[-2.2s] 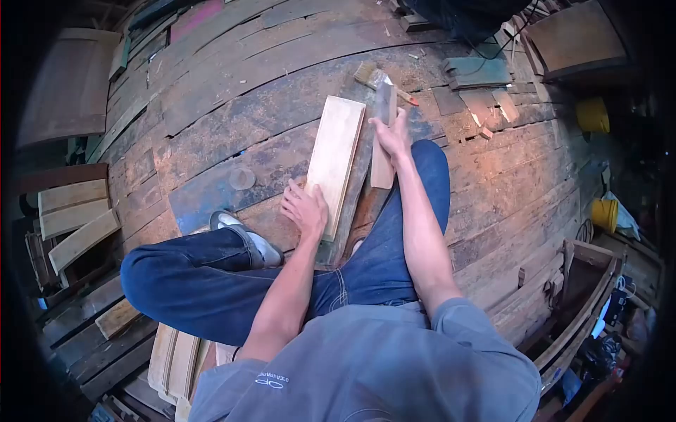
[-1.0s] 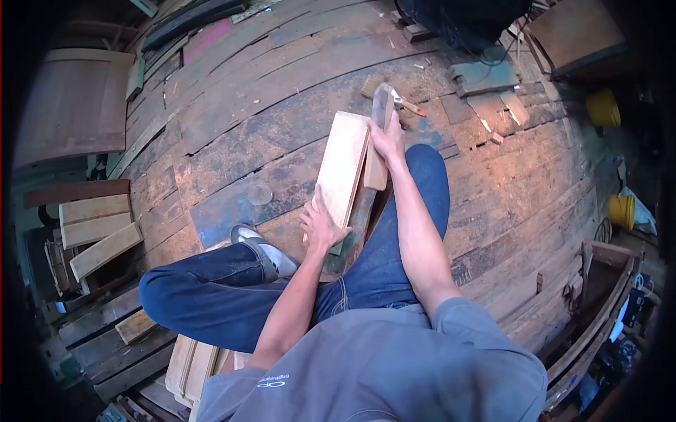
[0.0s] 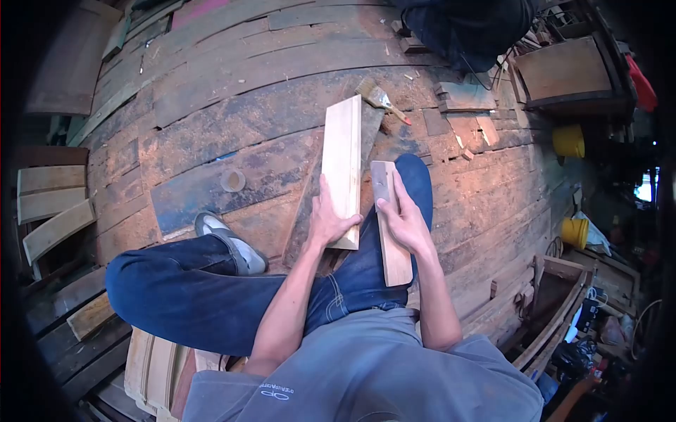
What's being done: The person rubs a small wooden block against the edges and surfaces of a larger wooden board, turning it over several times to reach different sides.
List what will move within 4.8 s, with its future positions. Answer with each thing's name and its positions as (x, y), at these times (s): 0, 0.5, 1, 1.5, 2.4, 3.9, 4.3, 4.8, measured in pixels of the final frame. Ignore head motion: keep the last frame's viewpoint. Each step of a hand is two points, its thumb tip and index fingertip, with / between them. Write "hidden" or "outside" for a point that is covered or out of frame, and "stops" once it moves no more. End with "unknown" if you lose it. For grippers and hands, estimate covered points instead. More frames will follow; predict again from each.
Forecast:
large pale wooden board: (342, 169) (344, 172) (329, 168) (326, 162) (319, 170) stops
small wooden sanding block: (391, 222) (388, 233) (385, 224) (362, 229) (342, 216) (326, 242) (329, 243) (336, 248)
left hand: (359, 220)/(315, 175) (328, 182)/(324, 191) (313, 178)/(332, 185) (313, 175)/(337, 179) (306, 176)/(327, 185) (299, 175)/(326, 176) (303, 177)/(326, 178) (304, 177)/(331, 182)
right hand: (380, 201)/(398, 171) (373, 214)/(388, 194) (371, 207)/(386, 176) (347, 215)/(357, 181) (324, 199)/(336, 165) (307, 224)/(328, 187) (313, 224)/(328, 187) (320, 230)/(338, 195)

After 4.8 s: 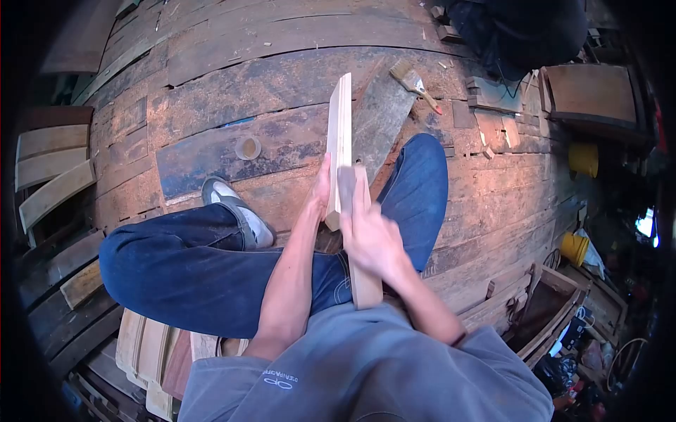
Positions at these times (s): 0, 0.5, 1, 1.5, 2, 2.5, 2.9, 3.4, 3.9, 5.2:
large pale wooden board: (339, 150) (345, 151) (351, 151) stops
small wooden sanding block: (360, 235) (363, 241) (372, 234) (383, 221) (377, 171) (374, 162) (378, 160) (380, 180) (385, 192) (383, 167)
left hand: (327, 153)/(355, 161) (330, 154)/(352, 159) (335, 152)/(351, 169) (337, 152)/(348, 179) (342, 151)/(344, 181) (338, 153)/(346, 183) (333, 150)/(354, 166) (339, 151)/(349, 171) (344, 152)/(343, 180) (343, 153)/(344, 181)
right hand: (345, 215)/(368, 178) (346, 225)/(368, 184) (355, 216)/(372, 175) (367, 207)/(383, 165) (364, 152)/(379, 121) (361, 142)/(374, 115) (363, 136)/(375, 112) (365, 154)/(382, 129) (370, 167)/(385, 138) (368, 150)/(381, 126)

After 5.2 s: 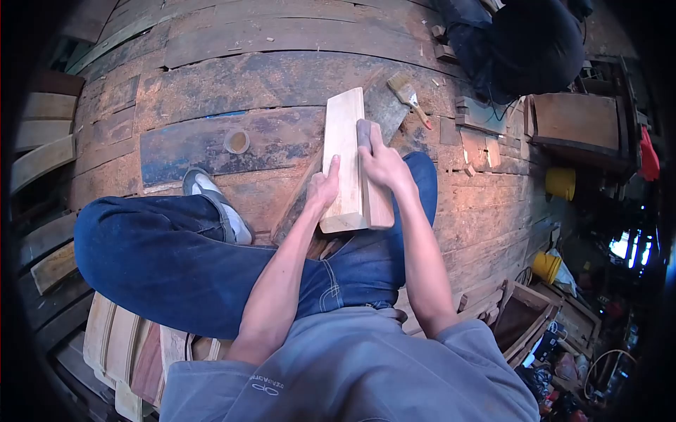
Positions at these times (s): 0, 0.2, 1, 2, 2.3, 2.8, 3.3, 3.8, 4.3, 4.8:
small wooden sanding block: (375, 173) (376, 227) (374, 154) (369, 155) (373, 202) (371, 214) (378, 210) (372, 202) (371, 213) (374, 229)
right hand: (363, 155)/(376, 133) (363, 201)/(379, 167) (362, 131)/(375, 115) (355, 132)/(370, 111) (360, 173)/(373, 142) (356, 188)/(372, 156) (364, 183)/(376, 150) (356, 176)/(371, 143) (358, 189)/(372, 155) (360, 203)/(374, 167)

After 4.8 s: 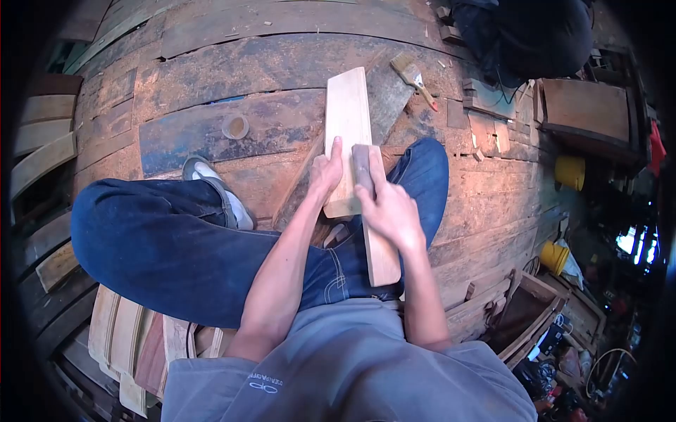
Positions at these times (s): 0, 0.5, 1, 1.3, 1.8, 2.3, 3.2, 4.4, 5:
large pale wooden board: (349, 140) (347, 139) (349, 133) (346, 136) (347, 136) (346, 137) (346, 129) (314, 102) (296, 101)
small wooden sanding block: (376, 214) (376, 225) (378, 217) (364, 157) (373, 145) (371, 141) (422, 217) (354, 199) (318, 169)
left hand: (336, 137)/(332, 168) (334, 138)/(328, 166) (334, 132)/(333, 155) (331, 133)/(334, 160) (332, 131)/(335, 159) (334, 135)/(328, 162) (332, 122)/(344, 150) (275, 121)/(294, 112) (241, 138)/(262, 122)
right hand: (361, 186)/(376, 149) (364, 199)/(380, 162) (364, 191)/(374, 152) (345, 136)/(354, 104) (359, 127)/(370, 99) (358, 118)/(371, 95) (411, 187)/(420, 146) (336, 190)/(345, 135) (293, 162)/(285, 127)

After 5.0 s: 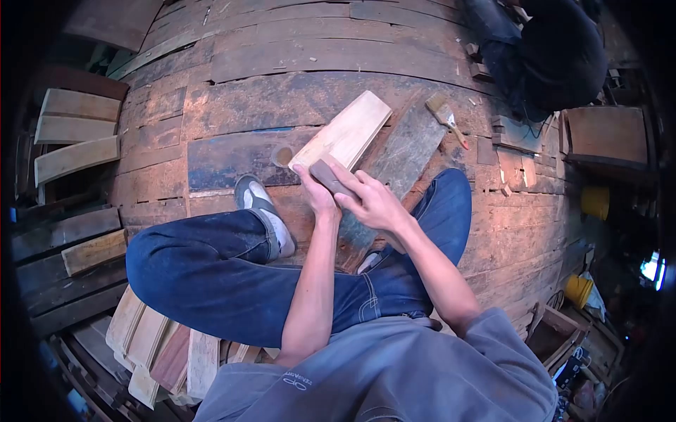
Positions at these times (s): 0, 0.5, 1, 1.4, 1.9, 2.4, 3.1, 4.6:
small wooden sanding block: (361, 203) (378, 173) (353, 201) (351, 200) (360, 190) (332, 168) (347, 178) (356, 178)
left hand: (292, 168)/(310, 155) (290, 167)/(306, 155) (287, 166)/(306, 153) (289, 167)/(305, 153) (340, 155)/(320, 150) (290, 165)/(301, 155) (290, 166)/(302, 158) (297, 162)/(310, 155)
right hand: (341, 195)/(335, 163) (359, 159)/(363, 132) (336, 190)/(335, 156) (336, 190)/(331, 158) (347, 198)/(346, 154) (342, 189)/(337, 159) (354, 199)/(348, 168) (363, 198)/(359, 167)

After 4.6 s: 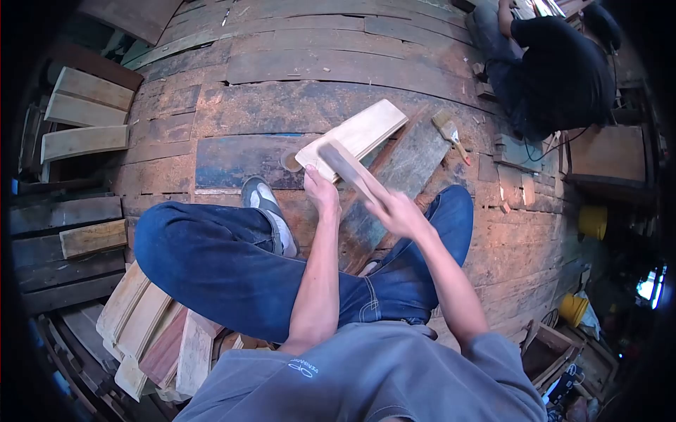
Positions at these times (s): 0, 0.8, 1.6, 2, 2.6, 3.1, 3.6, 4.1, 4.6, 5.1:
large pale wooden board: (352, 139) (354, 147) (352, 144) (352, 145) (355, 142) (363, 136) (372, 136) (370, 132) stops
small wooden sanding block: (363, 185) (386, 171) (375, 168) (371, 163) (397, 159) (402, 153) (416, 156) (406, 171) (416, 159) (413, 154)
left hand: (307, 166)/(319, 160) (326, 164)/(322, 162) (301, 167)/(313, 162) (302, 169)/(312, 164) (333, 164)/(316, 157) (343, 159)/(324, 148) (348, 165)/(330, 150) (344, 159)/(327, 142) stops
right hand: (369, 204)/(366, 174) (386, 182)/(390, 160) (374, 186)/(379, 158) (370, 185)/(377, 158) (390, 172)/(407, 152) (396, 165)/(417, 153) (409, 168)/(423, 159) (403, 186)/(412, 176) (411, 170)/(429, 144) (407, 169)/(415, 144)

